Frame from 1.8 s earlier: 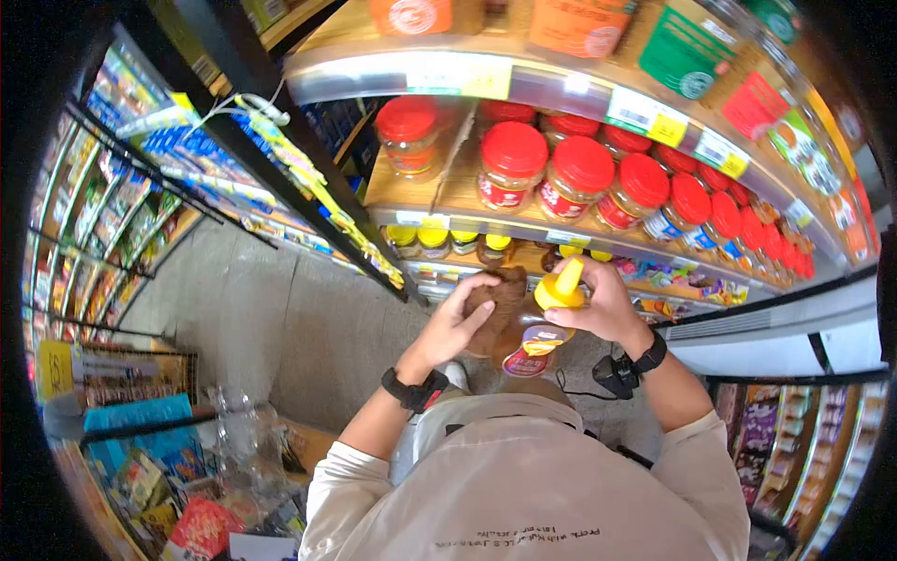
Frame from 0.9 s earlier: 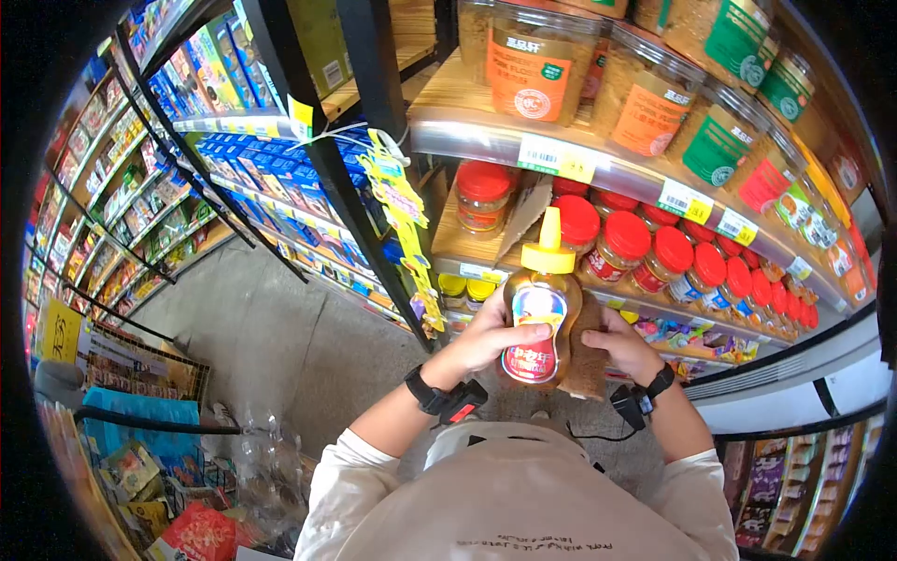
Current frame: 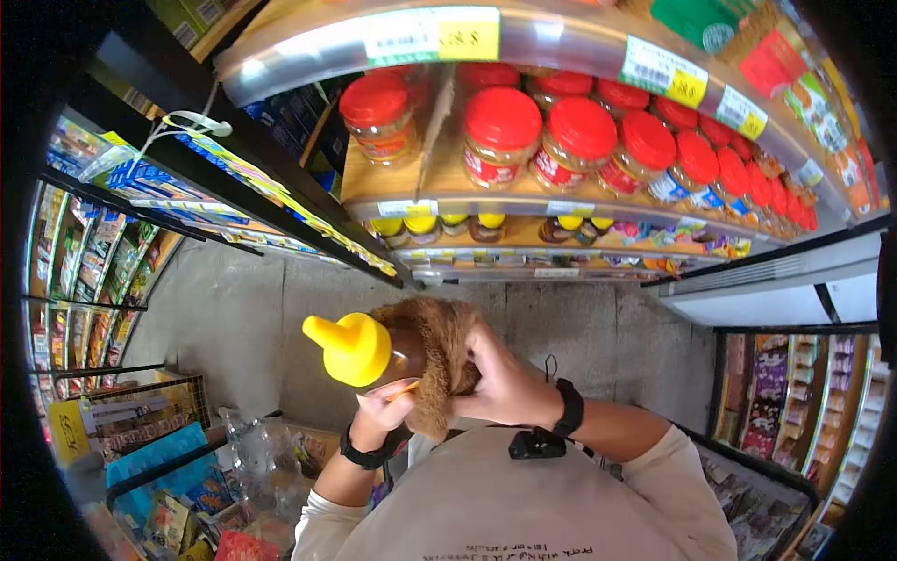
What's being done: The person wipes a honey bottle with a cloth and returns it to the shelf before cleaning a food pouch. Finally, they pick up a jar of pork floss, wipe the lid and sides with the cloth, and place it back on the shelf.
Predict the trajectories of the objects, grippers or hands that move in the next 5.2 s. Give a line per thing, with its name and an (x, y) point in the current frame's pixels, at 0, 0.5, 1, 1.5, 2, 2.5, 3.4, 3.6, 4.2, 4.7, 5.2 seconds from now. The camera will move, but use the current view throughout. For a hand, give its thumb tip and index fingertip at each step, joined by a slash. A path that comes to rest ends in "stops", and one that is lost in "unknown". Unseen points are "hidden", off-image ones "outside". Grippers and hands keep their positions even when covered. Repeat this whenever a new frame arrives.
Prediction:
honey bottle with yellow nozzle cap and red label: (388, 353) (438, 460) (457, 497) (433, 469) (394, 511) (386, 484) (517, 518) (543, 450) (613, 411) (640, 435) (700, 305)
brown fluffy cloth: (440, 358) (473, 435) (476, 460) (461, 444) (439, 468) (509, 475) (571, 435) (593, 428) (619, 384) (628, 384) (707, 346)
left hand: (416, 408)/(390, 349) (443, 514)/(390, 372) (475, 529)/(384, 472) (442, 492)/(401, 427) (392, 482)/(381, 391) (387, 479)/(414, 391) outside/(460, 462) (507, 546)/(483, 404) (623, 446)/(584, 363) (645, 468)/(634, 363) (692, 375)/(648, 280)
right hand: (431, 417)/(436, 353) (463, 493)/(452, 414) (490, 525)/(435, 456) (470, 477)/(456, 434) (483, 514)/(473, 506) (515, 519)/(524, 498) (571, 483)/(558, 421) (588, 470)/(563, 384) (636, 370)/(615, 337) (636, 388)/(598, 346) (636, 379)/(693, 304)

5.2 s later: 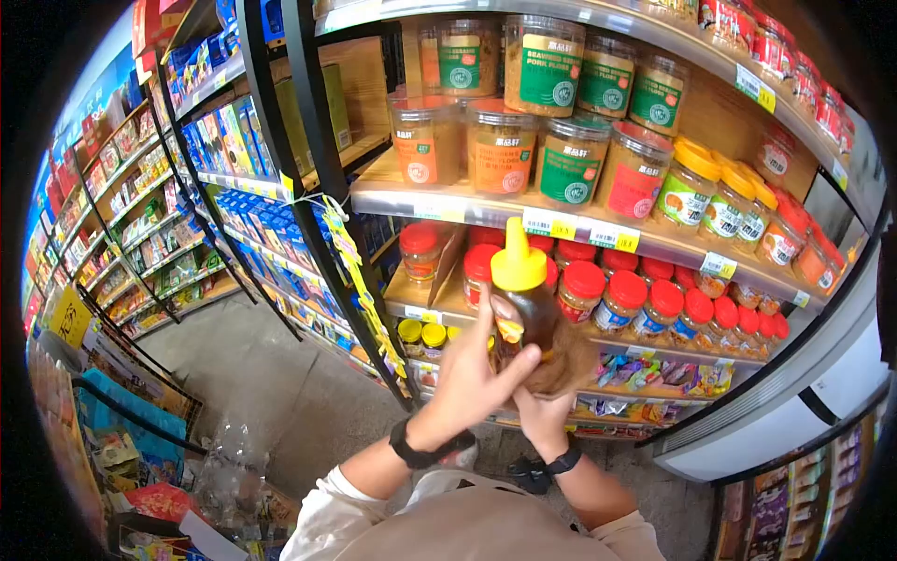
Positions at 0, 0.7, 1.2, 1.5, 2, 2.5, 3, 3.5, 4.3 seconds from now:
honey bottle with yellow nozzle cap and red label: (521, 309) (470, 342) (478, 339) (458, 344) (481, 346) (493, 346) (485, 346) (496, 348) (484, 348)
brown fluffy cloth: (563, 362) (561, 367) (516, 357) (500, 393) (527, 402) (541, 392) stops
left hand: (528, 352)/(491, 296) (401, 326)/(502, 318) (425, 333)/(494, 323) (397, 324)/(471, 315) (418, 323)/(494, 324) (433, 319)/(509, 329) (425, 321)/(497, 324) (439, 333)/(506, 329) (427, 324)/(498, 327)
right hand: (507, 372)/(548, 334) (567, 397)/(575, 365) (489, 399)/(495, 365) (484, 444)/(497, 417) (496, 421)/(537, 385) (503, 401)/(540, 358) (512, 407)/(539, 363) (486, 409)/(544, 360) (509, 419)/(536, 366)

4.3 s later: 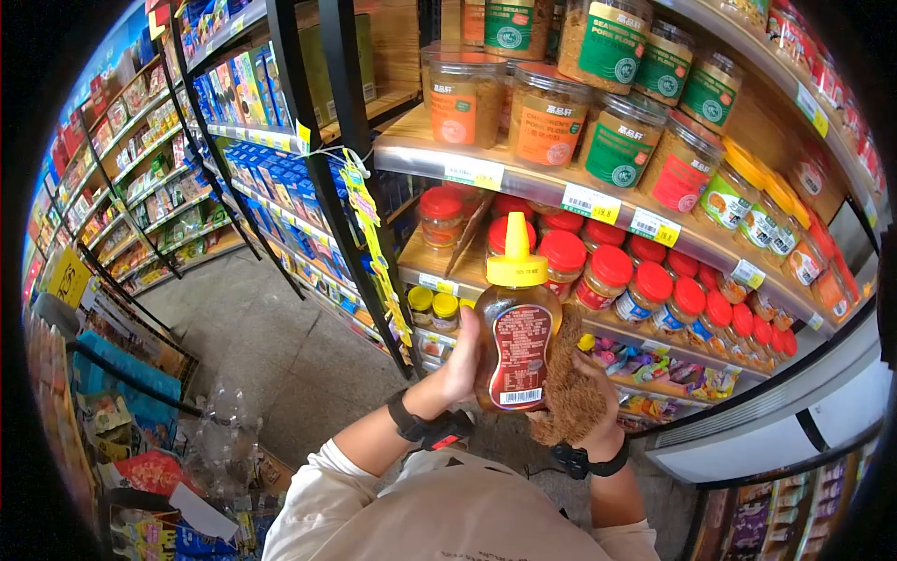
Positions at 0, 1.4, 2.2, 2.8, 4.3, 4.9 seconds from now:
honey bottle with yellow nozzle cap and red label: (516, 334) (512, 346) (530, 393) (568, 419) (549, 303) (586, 301)
brown fluffy cloth: (572, 386) (568, 405) (569, 420) (576, 447) (590, 339) (605, 342)
left hand: (457, 302)/(530, 310) (453, 315)/(528, 320) (521, 424)/(529, 352) (533, 444)/(544, 385) (544, 331)/(541, 283) (573, 313)/(571, 294)
right hand: (531, 410)/(567, 357) (522, 426)/(564, 369) (517, 459)/(534, 414) (532, 458)/(577, 406) (554, 344)/(584, 326) (565, 355)/(599, 324)

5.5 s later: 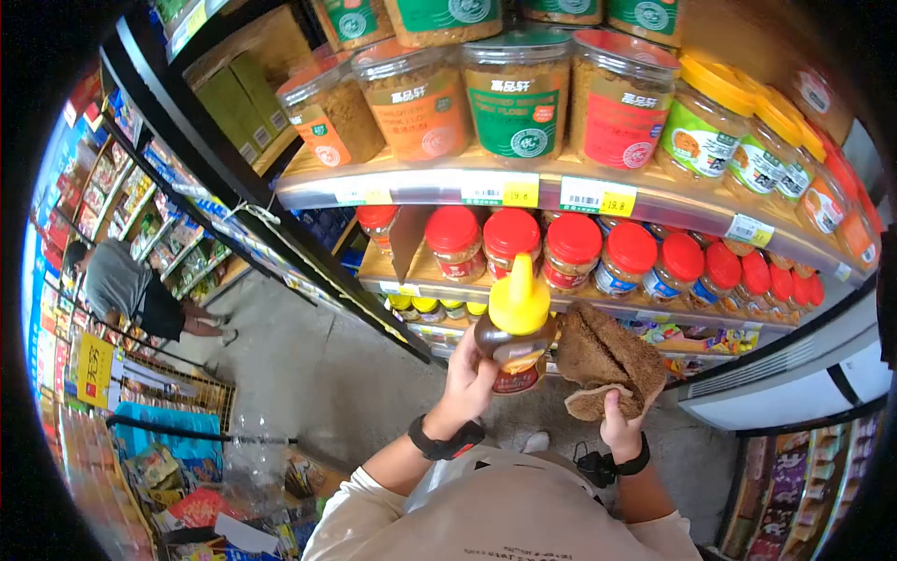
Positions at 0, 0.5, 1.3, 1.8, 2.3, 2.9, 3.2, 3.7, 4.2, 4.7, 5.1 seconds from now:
honey bottle with yellow nozzle cap and red label: (516, 337) (512, 328) (478, 301) (504, 315) (524, 331) (505, 368) (470, 346) (468, 334) (481, 339) (475, 366) (481, 333)
brown fluffy cloth: (610, 362) (532, 359) (563, 333) (555, 346) (536, 356) (567, 354) (527, 366) (513, 378) (531, 349) (518, 386) (521, 356)
left hand: (494, 361)/(495, 317) (494, 357)/(497, 313) (437, 303)/(470, 279) (480, 326)/(488, 284) (491, 344)/(471, 291) (514, 426)/(481, 322) (445, 390)/(482, 330) (420, 353)/(460, 313) (475, 364)/(472, 321) (442, 394)/(477, 331) (475, 361)/(470, 307)
right hand: (600, 395)/(620, 365) (472, 392)/(535, 328) (608, 340)/(567, 313) (539, 345)/(530, 314) (507, 357)/(535, 312) (520, 416)/(517, 355) (462, 408)/(495, 339) (472, 387)/(497, 340) (488, 367)/(511, 322) (473, 417)/(494, 325) (481, 368)/(517, 317)

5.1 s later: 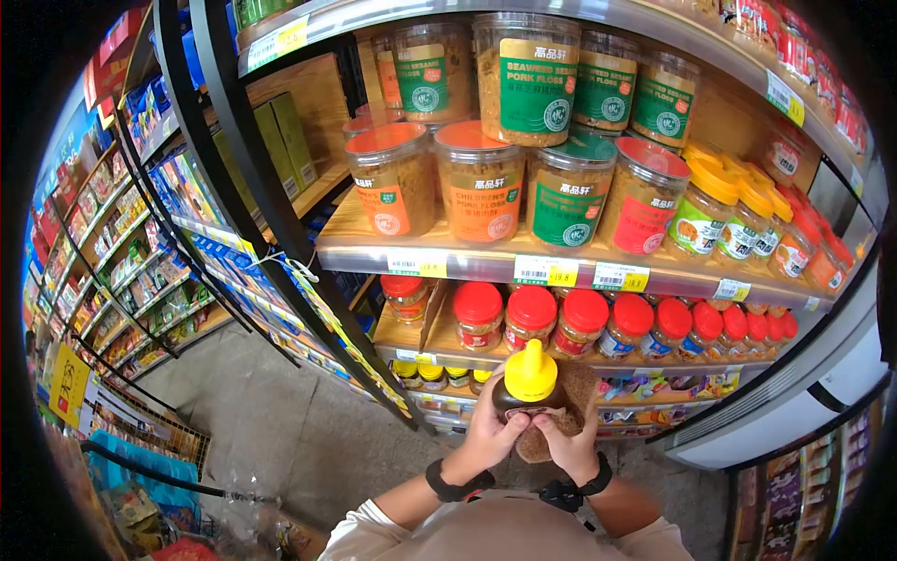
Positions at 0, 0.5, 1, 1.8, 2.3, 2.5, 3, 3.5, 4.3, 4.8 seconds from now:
honey bottle with yellow nozzle cap and red label: (528, 393) (557, 401) (545, 418) (516, 406) (515, 386) stops
brown fluffy cloth: (563, 410) (547, 366) (535, 393) (610, 460) (646, 488) (653, 491) (655, 496) (655, 493) (653, 496) (653, 508)
left hand: (528, 416)/(514, 372) (543, 433)/(536, 382) (535, 454)/(539, 409) (527, 414)/(510, 390) (526, 392)/(503, 376) (530, 388)/(508, 375) (529, 389)/(505, 375) (522, 392)/(501, 377) (589, 393)/(575, 378) (589, 390)/(571, 378)
right hand: (530, 422)/(557, 377) (554, 417)/(545, 395) (545, 453)/(553, 412) (604, 478)/(615, 460) (640, 500)/(649, 488) (648, 501)/(656, 490) (649, 507)/(658, 498) (651, 505)/(657, 494) (646, 510)/(656, 496) (648, 521)/(659, 508)

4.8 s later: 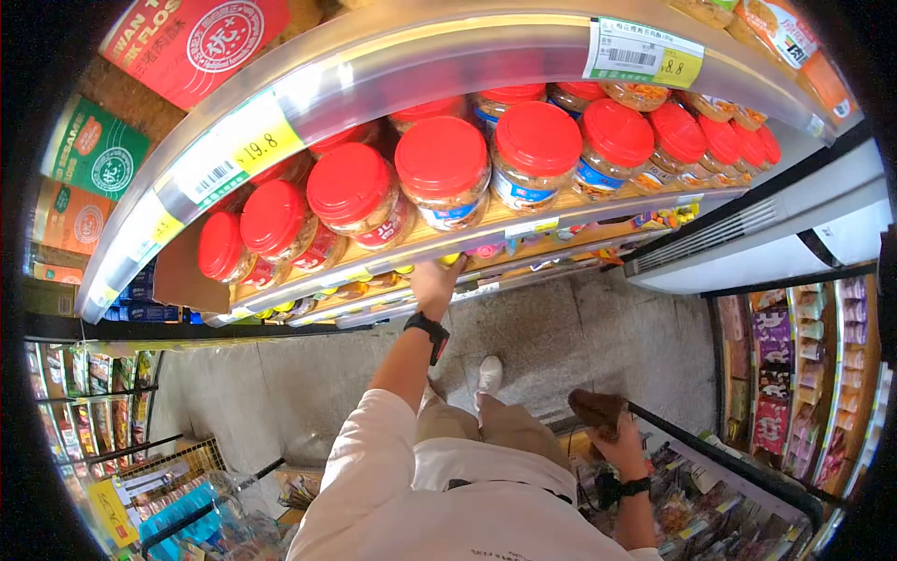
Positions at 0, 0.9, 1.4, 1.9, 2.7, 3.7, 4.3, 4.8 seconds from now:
brown fluffy cloth: (597, 412) (533, 372) (467, 442) (397, 464) (337, 454) (301, 480) (265, 494) (285, 457)
honey bottle with yellow nozzle cap and green label: (448, 262) (458, 363) (426, 424) (357, 427) (304, 436) (280, 436) (253, 421) (261, 426)
left hand: (466, 262)/(438, 250) (470, 384)/(446, 351) (432, 461)/(413, 401) (356, 480)/(313, 423) (288, 505)/(245, 443) (244, 505)/(229, 436) (227, 497)/(217, 427) (234, 496)/(209, 421)
right hand: (591, 433)/(605, 411) (556, 355)/(547, 355) (443, 395)/(434, 390) (379, 420)/(369, 400) (323, 500)/(302, 427) (289, 498)/(276, 458) (273, 515)/(245, 483) (278, 481)/(263, 431)

